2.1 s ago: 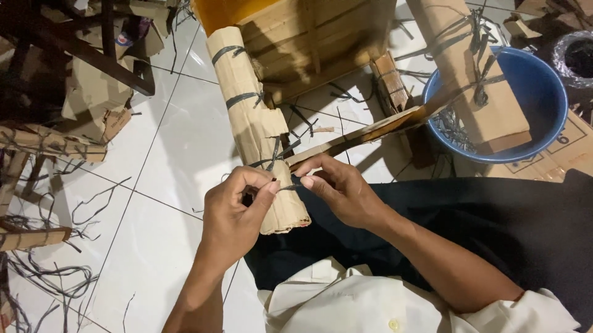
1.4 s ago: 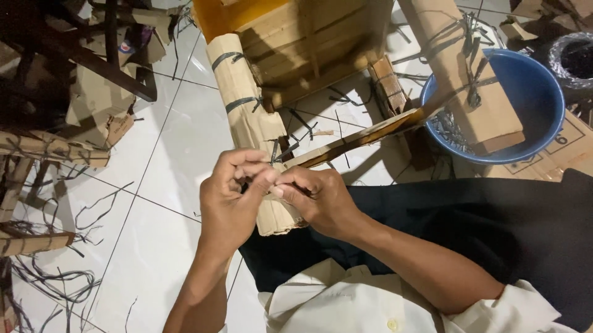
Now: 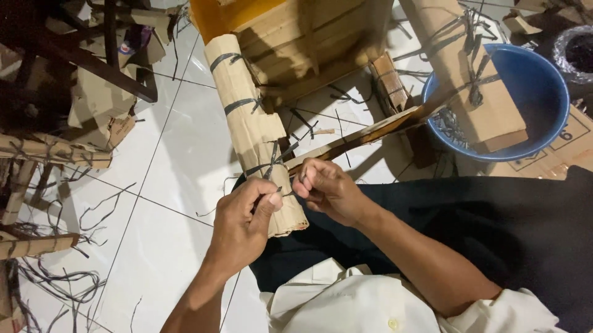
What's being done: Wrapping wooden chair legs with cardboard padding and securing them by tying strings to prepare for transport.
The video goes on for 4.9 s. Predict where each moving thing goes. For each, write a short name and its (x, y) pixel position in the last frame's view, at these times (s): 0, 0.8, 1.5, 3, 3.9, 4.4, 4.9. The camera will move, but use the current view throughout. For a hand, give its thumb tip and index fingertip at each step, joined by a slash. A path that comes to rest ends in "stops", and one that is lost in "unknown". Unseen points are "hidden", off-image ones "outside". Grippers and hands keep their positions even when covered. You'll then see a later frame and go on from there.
short black tying string: (285, 192) (287, 178) (287, 182) (284, 196) stops
left hand: (273, 192)/(278, 203) (279, 190)/(288, 191) (280, 185)/(286, 194) (277, 203)/(265, 172) (286, 196)/(284, 194) (281, 194)/(282, 200) (266, 205)/(272, 202)
right hand: (306, 169)/(306, 185) (292, 175)/(293, 195) (299, 177)/(290, 176) (288, 191)/(288, 190) (289, 184)/(287, 190) (290, 186)/(293, 196) (297, 182)/(309, 195)

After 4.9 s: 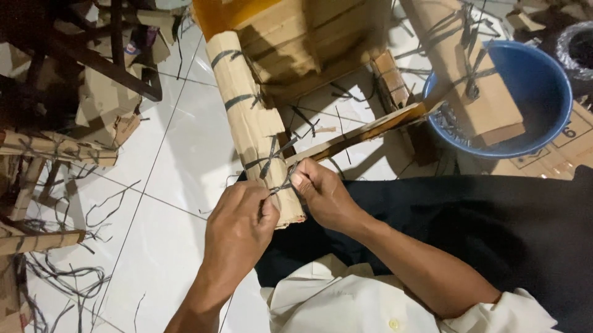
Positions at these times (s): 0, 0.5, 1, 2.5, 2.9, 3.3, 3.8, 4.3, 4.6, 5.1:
wooden chair with cardboard-wrapped legs: (334, 63) (317, 52) (311, 20) (323, 17) (333, 33) (327, 24) outside outside outside (325, 30)
left hand: (263, 197)/(268, 194) (271, 152)/(221, 128) (260, 66)/(219, 74) (257, 102)/(229, 115) (266, 126)/(239, 139) (264, 120)/(238, 140) (263, 95)/(236, 111) (260, 71)/(231, 74) (255, 90)/(226, 86) (248, 118)/(221, 115)
right hand: (293, 175)/(306, 188) (451, 28)/(471, 2) outside outside (473, 11)/(487, 24) (470, 2)/(477, 14) outside outside (485, 38)/(490, 45) (434, 113)/(458, 97)

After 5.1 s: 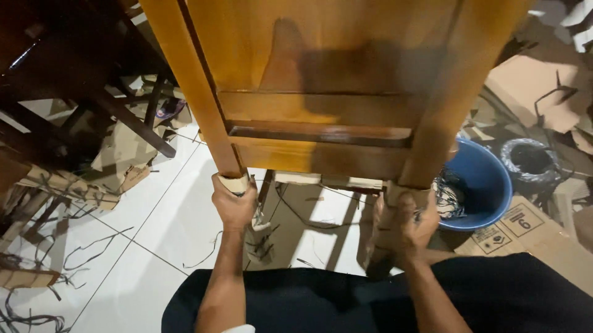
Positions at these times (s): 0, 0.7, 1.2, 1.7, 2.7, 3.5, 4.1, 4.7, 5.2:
wooden chair with cardboard-wrapped legs: (320, 125) (281, 123) (276, 129) (266, 142) (257, 162) (247, 133) (229, 139) stops
left hand: (252, 180)/(230, 175) (234, 178)/(216, 175) (228, 185)/(209, 184) (220, 186)/(202, 182) (330, 229)/(292, 223) (229, 205)/(210, 195) (166, 178)/(153, 186) (246, 190)/(218, 219) (235, 191)/(220, 195)
right hand: (396, 192)/(417, 182) (352, 234)/(350, 215) (327, 240)/(329, 222) (321, 249)/(327, 229) (396, 76)/(411, 67) (392, 112)/(401, 124) (352, 202)/(350, 224) (341, 122)/(347, 139) (345, 123)/(349, 142)

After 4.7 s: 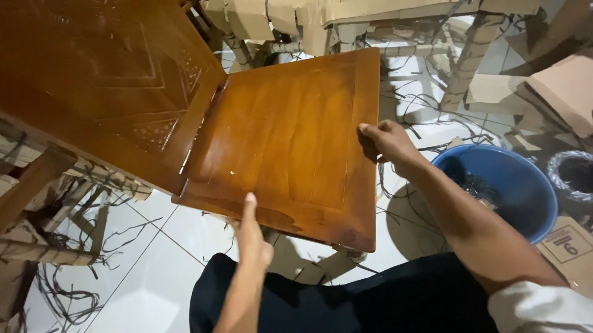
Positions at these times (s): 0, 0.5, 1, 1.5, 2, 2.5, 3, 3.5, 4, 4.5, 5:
flattened cardboard box: (565, 88) (565, 88) (565, 88) (565, 88) (565, 88) (565, 88) (565, 88) (565, 88) (565, 88) (575, 101) (580, 93)
left hand: (254, 192)/(229, 218) (244, 193)/(232, 195) (201, 172)/(209, 173) (196, 175)/(204, 179) (208, 217)/(191, 211) (293, 221)/(271, 181) (429, 154)/(414, 115) (457, 112)/(426, 121) (432, 118)/(413, 119) (422, 133)/(407, 125) (437, 107)/(417, 108)
right hand: (356, 126)/(361, 144) (361, 127)/(364, 147) (339, 179)/(329, 187) (328, 196)/(329, 212) (345, 207)/(363, 220) (392, 203)/(403, 220) (417, 190)/(418, 200) (504, 125)/(495, 134) (574, 133)/(567, 134) (587, 125)/(582, 124) (583, 125)/(579, 128)

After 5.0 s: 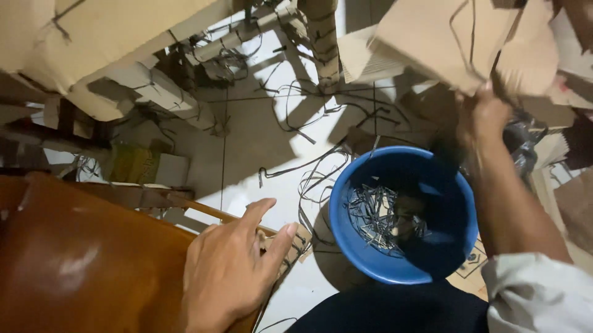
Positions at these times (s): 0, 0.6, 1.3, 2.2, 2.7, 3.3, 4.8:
flattened cardboard box: (463, 42) (497, 125) (286, 133) (259, 127) hidden hidden hidden
left hand: (289, 225)/(272, 202) (287, 284)/(284, 190) (193, 209)/(213, 194) outside/(205, 315) unknown
right hand: (477, 83)/(474, 88) (502, 268)/(512, 264) (365, 300)/(355, 270) outside unknown

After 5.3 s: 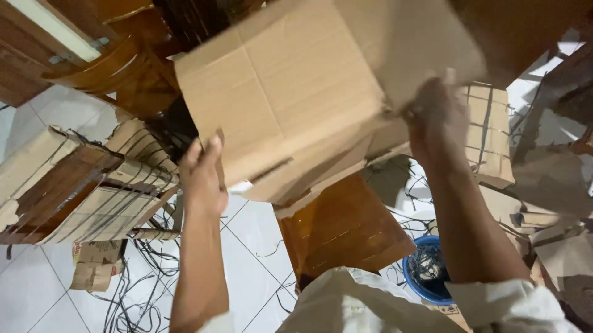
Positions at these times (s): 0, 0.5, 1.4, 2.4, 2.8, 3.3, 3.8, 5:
flattened cardboard box: (320, 93) (316, 126) (303, 127) (308, 122) (302, 120) (300, 117) (298, 118) (283, 123)
left hand: (223, 133)/(200, 139) (267, 148)/(252, 110) (236, 155)/(230, 129) (336, 101)/(335, 81) (334, 103)/(333, 84) (336, 101)/(335, 84) (338, 101)/(336, 74) (224, 127)/(187, 155)
right hand: (410, 97)/(420, 84) (380, 100)/(398, 68) (363, 103)/(368, 83) (380, 100)/(403, 85) (350, 102)/(368, 83) (353, 86)/(355, 82) (363, 85)/(371, 77) (328, 61)/(343, 85)

